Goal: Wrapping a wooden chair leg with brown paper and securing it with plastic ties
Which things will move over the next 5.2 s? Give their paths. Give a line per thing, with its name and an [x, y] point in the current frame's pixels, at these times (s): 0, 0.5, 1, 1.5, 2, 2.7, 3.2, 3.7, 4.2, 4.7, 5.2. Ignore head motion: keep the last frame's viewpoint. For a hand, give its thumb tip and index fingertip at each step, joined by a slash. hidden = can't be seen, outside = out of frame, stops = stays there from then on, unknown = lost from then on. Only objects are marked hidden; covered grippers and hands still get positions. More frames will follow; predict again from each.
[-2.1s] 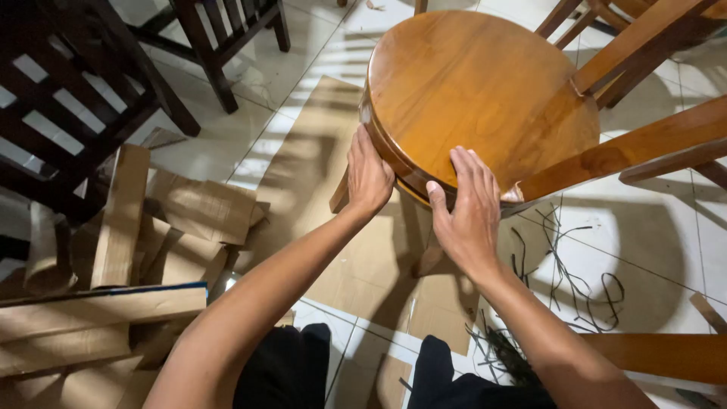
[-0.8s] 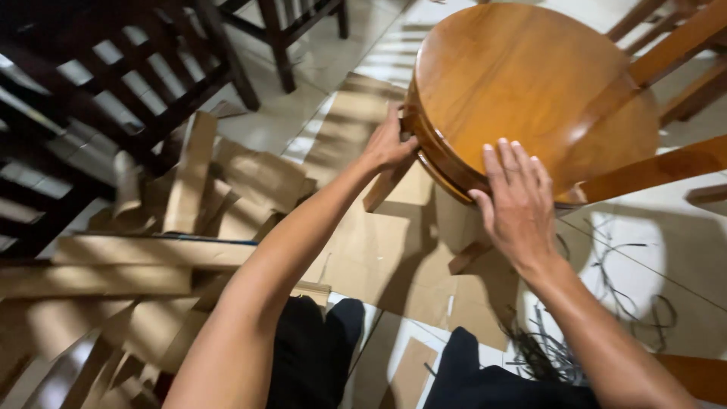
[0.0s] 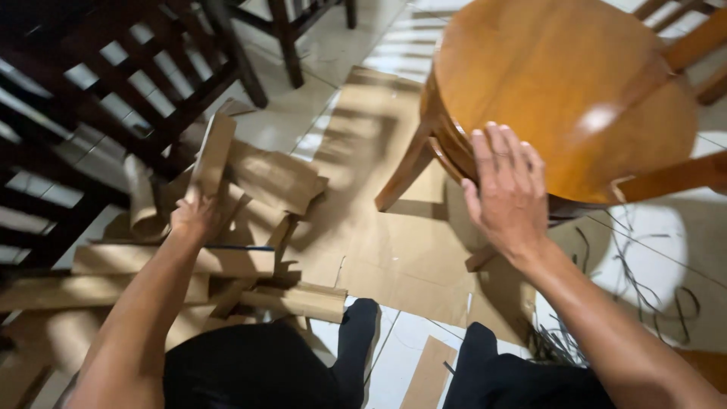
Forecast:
round-seat honey-brown wooden chair: [562, 102] [574, 102] [582, 113] [582, 113] [582, 113] [575, 98] [553, 82] [588, 85] [582, 94] stops
brown paper sleeve: [211, 161] [216, 174] outside outside outside [619, 273] [598, 279] [586, 262] [587, 277] [606, 268] [573, 259]
left hand: [218, 212]/[211, 198] [231, 201]/[191, 193] [329, 317]/[378, 275] [481, 295]/[506, 254] [512, 250]/[492, 228] [495, 149]/[463, 162] [450, 104]/[406, 121] [467, 92]/[417, 108] [431, 121]/[415, 116] [481, 220]/[464, 195] [464, 237]/[458, 205]
right hand: [468, 181]/[475, 131] [475, 199]/[482, 146] [445, 316]/[438, 256] [520, 318]/[530, 275] [520, 261]/[563, 235] [493, 230]/[506, 231] [470, 215]/[486, 220] [470, 220]/[486, 226] [465, 227]/[485, 230] [478, 233]/[493, 227] [479, 226]/[485, 233]

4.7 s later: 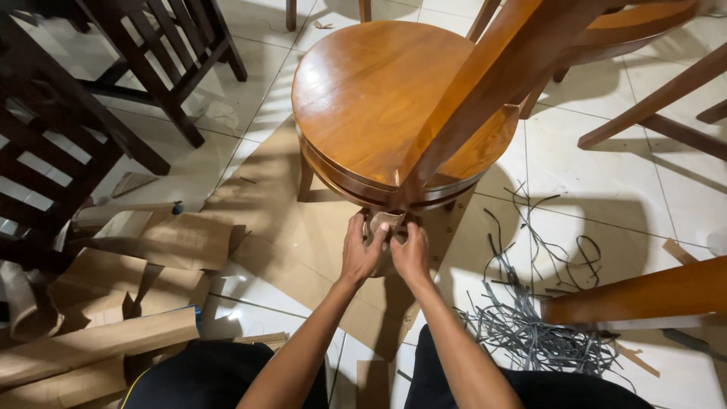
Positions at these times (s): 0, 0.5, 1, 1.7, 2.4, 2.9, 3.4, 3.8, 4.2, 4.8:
dark gray plastic tie: hidden hidden hidden hidden hidden hidden hidden [531, 351] [566, 345] [424, 223]
left hand: [384, 227]/[369, 210] [383, 246]/[372, 220] [380, 244]/[370, 227] [380, 231]/[371, 236] [381, 235]/[376, 241] [383, 235]/[372, 226] [383, 234]/[375, 226] [384, 230]/[375, 222] [386, 233]/[375, 221] [395, 237]/[377, 232]
right hand: [393, 239]/[404, 230] [389, 233]/[397, 238] [370, 236]/[390, 240] [373, 225]/[390, 235] [376, 230]/[391, 234] [460, 292]/[461, 286] [507, 343]/[507, 337] [530, 344]/[531, 346] [570, 345]/[559, 336] [422, 229]/[413, 235]

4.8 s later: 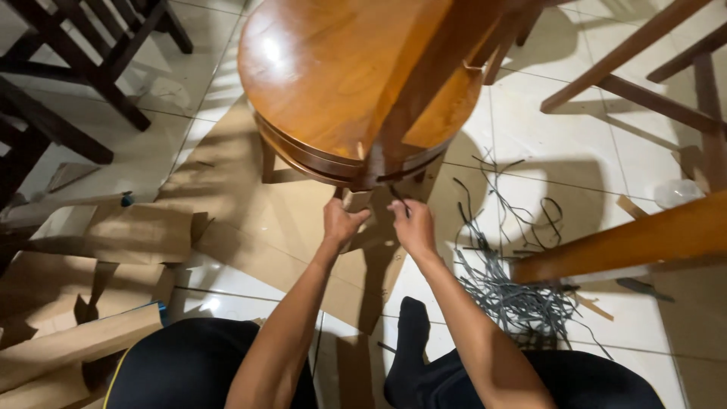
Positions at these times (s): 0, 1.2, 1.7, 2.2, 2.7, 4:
dark gray plastic tie: [399, 199] [324, 195] [343, 240] [360, 216] [368, 219] [364, 208]
left hand: [370, 215]/[351, 211] [335, 193]/[341, 196] [346, 209]/[343, 204] [363, 217]/[363, 214] [365, 211]/[367, 211] [369, 214]/[368, 214]
right hand: [397, 205]/[388, 211] [354, 207]/[372, 221] [380, 203]/[374, 211] [380, 225]/[370, 230] [363, 234]/[353, 243] [375, 204]/[376, 199]

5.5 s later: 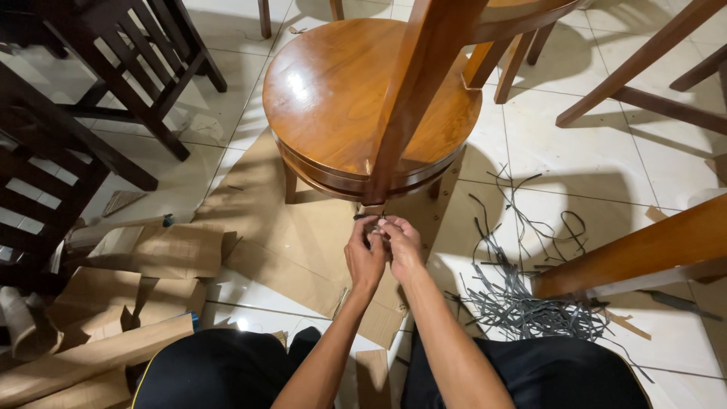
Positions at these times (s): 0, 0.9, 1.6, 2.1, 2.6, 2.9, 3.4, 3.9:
left hand: [375, 235]/[379, 219] [372, 237]/[384, 223] [369, 233]/[364, 226] [372, 236]/[374, 238] [369, 233]/[369, 231] [361, 230]/[361, 229] [351, 222]/[353, 225] [348, 224]/[351, 228]
right hand: [381, 220]/[385, 218] [387, 219]/[382, 226] [390, 221]/[392, 221] [394, 222]/[400, 220] [396, 219]/[394, 217] [406, 220]/[398, 219] [404, 218]/[403, 212] [393, 220]/[397, 210]

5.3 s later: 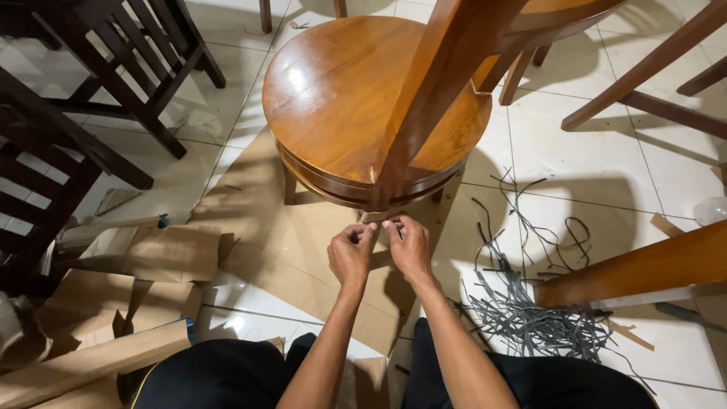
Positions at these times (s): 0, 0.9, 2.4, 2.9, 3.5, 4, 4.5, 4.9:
left hand: [373, 228]/[369, 231] [374, 227]/[372, 225] [374, 228]/[370, 227] [378, 231]/[370, 232] [374, 228]/[373, 230] [369, 227]/[367, 228] [376, 255]/[369, 247] [399, 285]/[397, 277]
right hand: [385, 225]/[388, 226] [384, 233]/[380, 232] [384, 227]/[381, 228] [381, 223]/[380, 225] [385, 222]/[385, 224] [396, 224]/[393, 227] [429, 290]/[426, 289] [473, 319]/[471, 310]

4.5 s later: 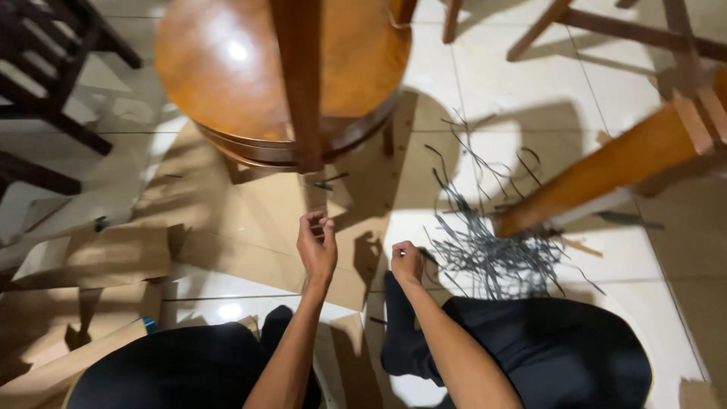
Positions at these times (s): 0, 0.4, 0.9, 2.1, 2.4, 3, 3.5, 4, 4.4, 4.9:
dark gray plastic tie: hidden hidden hidden [376, 206] [347, 204] [341, 204] [314, 214] [328, 223] stops
left hand: [330, 222]/[322, 215] [361, 248]/[359, 241] [370, 254]/[369, 247] [319, 220]/[300, 206] [326, 210]/[308, 192] [317, 211]/[310, 192] [304, 205]/[303, 201] [317, 218]/[317, 217] [325, 221]/[326, 219] [318, 215]/[320, 213]
right hand: [397, 250]/[394, 249] [442, 271]/[440, 262] [464, 281]/[465, 272] [383, 219]/[381, 216] [346, 207]/[341, 220] [316, 213]/[329, 216] [330, 209]/[343, 215] [344, 218]/[337, 222] [342, 222]/[334, 226] [339, 229]/[332, 233]

